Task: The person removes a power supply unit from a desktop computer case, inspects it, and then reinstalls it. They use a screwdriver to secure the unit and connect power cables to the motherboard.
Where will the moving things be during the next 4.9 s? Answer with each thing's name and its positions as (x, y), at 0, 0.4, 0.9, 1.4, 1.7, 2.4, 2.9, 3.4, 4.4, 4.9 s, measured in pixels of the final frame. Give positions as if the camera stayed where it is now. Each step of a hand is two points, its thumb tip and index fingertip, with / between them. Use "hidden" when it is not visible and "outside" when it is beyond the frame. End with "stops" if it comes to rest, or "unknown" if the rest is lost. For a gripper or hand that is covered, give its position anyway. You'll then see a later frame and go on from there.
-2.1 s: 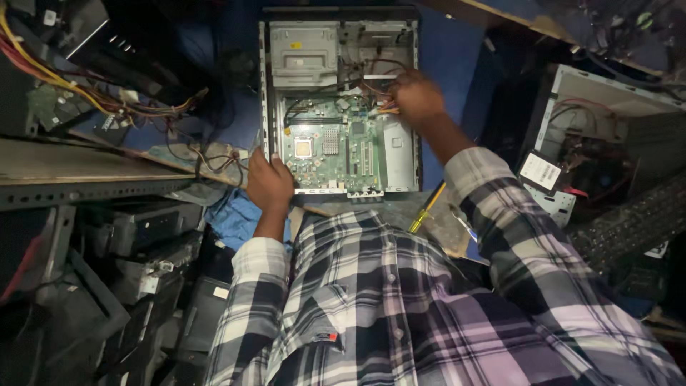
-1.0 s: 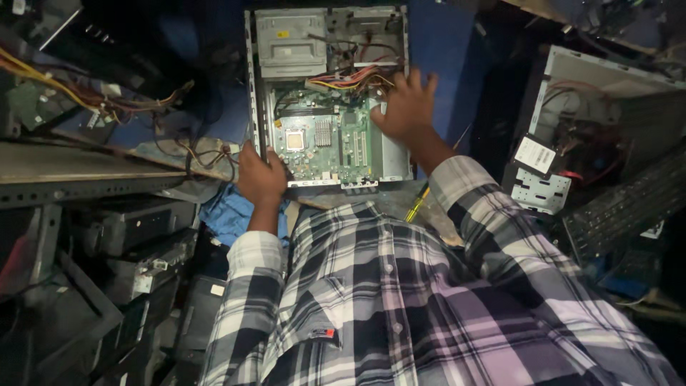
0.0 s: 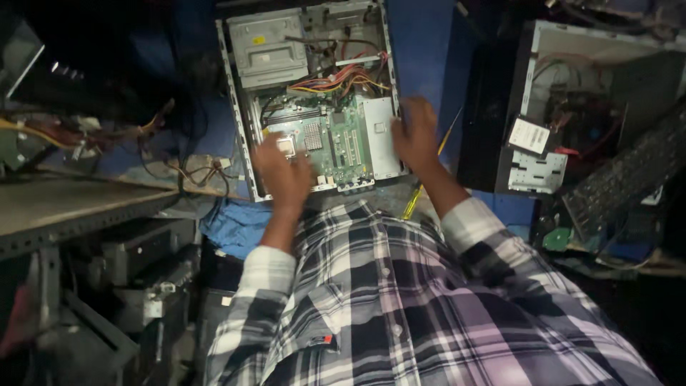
open desktop computer case: (311, 99) (318, 94) (328, 88) (327, 86) (326, 85) (321, 86) (326, 77) (326, 78) (322, 86) (322, 86)
silver power supply with cables: (382, 137) (390, 135) (396, 139) (399, 139) (397, 138) (393, 139) (384, 134) (383, 129) (387, 122) (396, 128)
left hand: (302, 153)/(281, 137) (391, 115)/(377, 88) (390, 117)/(390, 100) (404, 123)/(397, 96) (400, 112)/(389, 96) (396, 92)/(389, 93) (382, 90)/(374, 98) (376, 84)/(372, 88) (366, 91)/(370, 88) (389, 98)/(379, 98)
right hand: (393, 119)/(398, 99) (412, 144)/(414, 124) (418, 148)/(419, 132) (417, 148)/(417, 132) (417, 148)/(418, 132) (414, 150)/(418, 137) (417, 146)/(421, 134) (414, 147)/(419, 134) (382, 154)/(404, 122) (411, 144)/(427, 122)

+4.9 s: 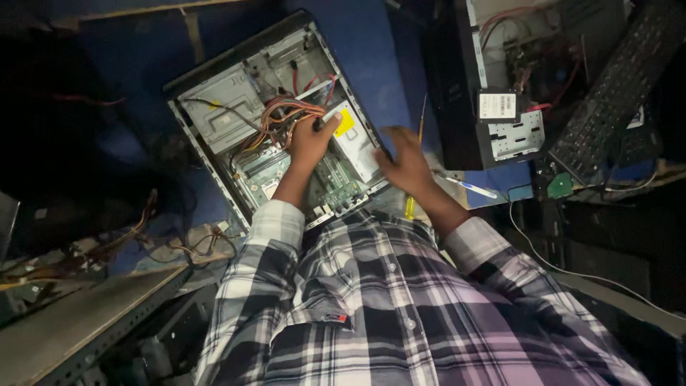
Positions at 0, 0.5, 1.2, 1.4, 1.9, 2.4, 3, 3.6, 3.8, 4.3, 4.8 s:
left hand: (339, 116)/(331, 117) (343, 121)/(339, 123) (339, 119)/(338, 117) (338, 118)/(336, 123) (334, 118)/(331, 116) (334, 121)/(333, 121) (336, 124)/(341, 128) (339, 129)/(326, 116) (353, 156)/(323, 117) (360, 160)/(326, 111) (359, 144)/(329, 115)
right hand: (373, 152)/(381, 126) (379, 155)/(381, 136) (386, 151)/(379, 136) (385, 153)/(380, 137) (375, 161)/(377, 132) (370, 169)/(376, 132) (368, 171)/(375, 133) (356, 151)/(338, 107) (356, 150)/(339, 108) (372, 151)/(376, 130) (396, 190)/(411, 179)

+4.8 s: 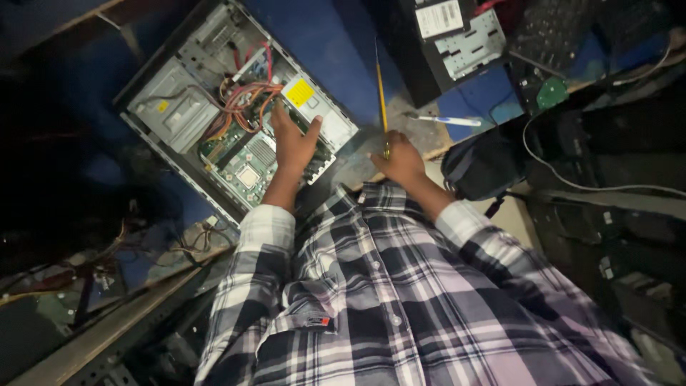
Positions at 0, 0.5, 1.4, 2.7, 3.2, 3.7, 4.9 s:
open desktop computer case: (234, 115) (229, 113) (196, 131) stops
silver power supply with cables: (318, 113) (251, 119) stops
long yellow screwdriver: (383, 105) (385, 125) (331, 219) (298, 217) (245, 233) (239, 253) (265, 243)
left hand: (320, 120)/(280, 99) (328, 163)/(319, 147) (332, 206)/(336, 201) (337, 205)/(341, 198) (318, 199)/(326, 196) (240, 202)/(239, 194) (262, 200)/(264, 190)
right hand: (373, 156)/(385, 140) (379, 160)/(385, 149) (400, 115)/(400, 113) (342, 197)/(343, 201) (339, 226)/(328, 208) (358, 218)/(352, 207) (371, 224)/(363, 218)

